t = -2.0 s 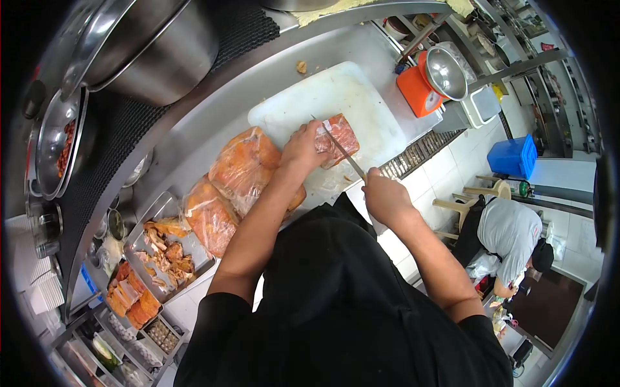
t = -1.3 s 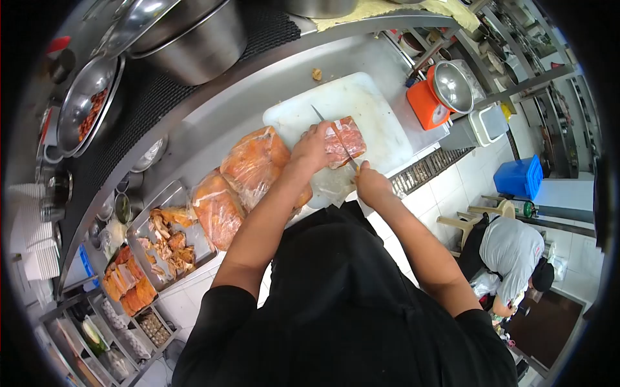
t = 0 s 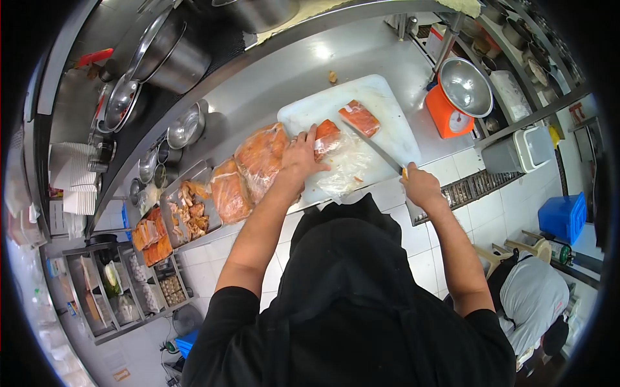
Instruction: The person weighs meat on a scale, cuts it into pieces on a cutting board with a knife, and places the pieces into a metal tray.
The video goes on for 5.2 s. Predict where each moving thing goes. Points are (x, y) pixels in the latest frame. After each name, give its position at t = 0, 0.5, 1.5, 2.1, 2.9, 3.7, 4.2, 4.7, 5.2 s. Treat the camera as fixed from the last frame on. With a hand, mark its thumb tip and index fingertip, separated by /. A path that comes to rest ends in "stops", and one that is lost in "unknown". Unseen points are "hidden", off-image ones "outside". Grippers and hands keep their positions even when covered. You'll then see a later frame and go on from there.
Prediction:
kitchen knife with yellow handle: (380, 152) (390, 147) (378, 139) (380, 136) (370, 131) (356, 155) (345, 142) (336, 129) (358, 163)
orange-skinned pork portion: (325, 136) (319, 130) (473, 91) (477, 95) (344, 139) (339, 140) (338, 138) (335, 147) (342, 157)
white cloth: (415, 211) (414, 209) hidden hidden (388, 190) hidden hidden hidden hidden
left hand: (326, 162)/(311, 127) (330, 141)/(317, 129) (470, 106)/(465, 76) (474, 111)/(476, 74) (345, 155)/(336, 125) (334, 139)/(332, 133) (335, 137)/(332, 131) (330, 137)/(325, 125) (336, 146)/(333, 137)
right hand: (402, 181)/(413, 173) (407, 180)/(417, 173) (390, 163)/(390, 158) (393, 163)/(390, 159) (384, 161)/(390, 157) (375, 190)/(382, 186) (364, 168)/(370, 167) (355, 157)/(363, 151) (376, 200)/(384, 197)

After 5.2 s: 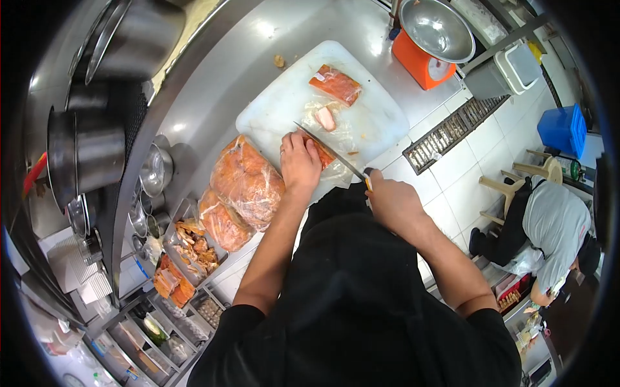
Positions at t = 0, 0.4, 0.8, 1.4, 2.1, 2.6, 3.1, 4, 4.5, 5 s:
kitchen knife with yellow handle: (339, 158) (343, 167) (322, 144) (336, 123) (334, 121) (337, 117) (351, 103) (335, 124) (336, 123) (340, 116)
orange-skinned pork portion: (320, 152) (322, 153) (322, 153) (314, 154) (266, 183) (180, 287) (170, 304) (170, 298) (174, 303) (177, 295)
left hand: (308, 143)/(302, 133) (311, 142)/(304, 133) (312, 140)/(305, 131) (304, 151)/(301, 133) (272, 199)/(248, 178) (180, 289)/(175, 294) (169, 302)/(167, 308) (168, 296)/(163, 303) (159, 294)/(162, 297) (163, 294)/(162, 297)
right hand: (372, 194)/(380, 187) (370, 202)/(379, 196) (357, 178)/(357, 174) (364, 152)/(370, 142) (361, 151)/(370, 136) (359, 149)/(370, 133) (371, 138)/(383, 125) (348, 155)/(363, 145) (351, 156)/(365, 146) (357, 150)/(372, 141)

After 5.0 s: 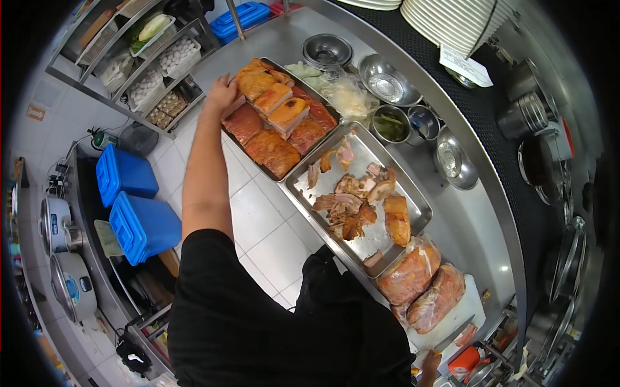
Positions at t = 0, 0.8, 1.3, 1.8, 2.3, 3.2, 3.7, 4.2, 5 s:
kitchen knife with yellow handle: (450, 337) (446, 341) (447, 343) (445, 363) (425, 373) (435, 367) (452, 363) stops
orange-skinned pork portion: (232, 104) (234, 92) (227, 103) stops
rectangular orange-skinned pork slab: (466, 335) (466, 335) (466, 335) (466, 335) (466, 335) (466, 335) (466, 335) (466, 335) (470, 351)
small pale pork trimming: (458, 336) (458, 336) (458, 336) (458, 336) (451, 341) (436, 281) hidden hidden hidden
thin pork strip: hidden hidden hidden (448, 347) (449, 350) (438, 290) hidden hidden hidden
white cloth: hidden hidden hidden (412, 386) outside outside (422, 386) (420, 383) (418, 381)
left hand: (240, 80)/(227, 71) (241, 102)/(235, 75) (253, 105)/(227, 87) (456, 341)/(465, 337) (443, 352)/(459, 342) (447, 299)/(443, 286) (465, 341)/(476, 325) (459, 338)/(461, 334) (495, 350)/(492, 347)
right hand: (431, 349)/(433, 353) (428, 353)/(431, 357) (429, 356)/(431, 360) (427, 377)/(427, 380) outside (422, 386)/(423, 386) (436, 377)/(436, 380) (435, 375)/(433, 379) (433, 374)/(431, 375)

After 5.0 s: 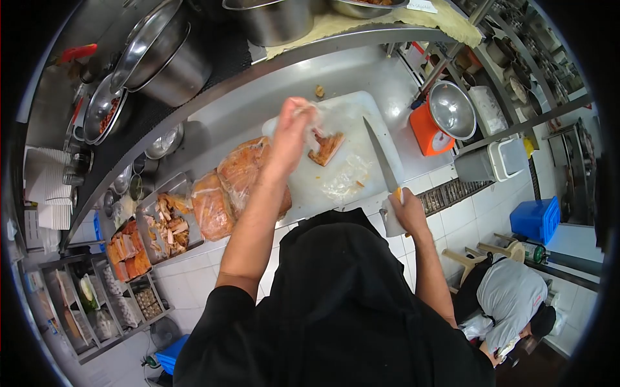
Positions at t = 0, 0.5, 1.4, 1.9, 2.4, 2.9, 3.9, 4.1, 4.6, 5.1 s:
kitchen knife with yellow handle: (385, 164) (390, 169) (372, 210) (396, 203) (386, 197) (360, 195) (374, 200) (377, 201) (375, 189) (381, 184)
rectangular orange-skinned pork slab: (326, 147) (325, 144) (325, 144) (325, 144) (325, 144) (325, 144) (325, 144) (325, 144) (333, 138) (337, 154)
clear plastic wrap sheet: (343, 179) (358, 177) (347, 187) (349, 188) (291, 181) (120, 210) (116, 206) (124, 205) stops
white cloth: (392, 222) (399, 227) (419, 241) (430, 249) (421, 240) (384, 255) (380, 261) (380, 263) (401, 241) (401, 230)
left hand: (312, 108)/(312, 111) (354, 188)/(352, 171) (350, 196)/(348, 165) (349, 194)/(349, 176) (294, 188)/(288, 179) (124, 215)/(118, 219) (113, 204)/(114, 205) (123, 204)/(121, 203) (342, 149)/(322, 125) (324, 156)/(316, 145)
right hand: (391, 197)/(401, 197) (396, 202)/(403, 203) (386, 235)/(395, 232) (420, 231)/(427, 226) (409, 221)/(417, 216) (375, 232)/(381, 228) (379, 238)/(393, 239) (379, 239)/(388, 238) (392, 221)/(399, 217) (394, 212)/(401, 211)

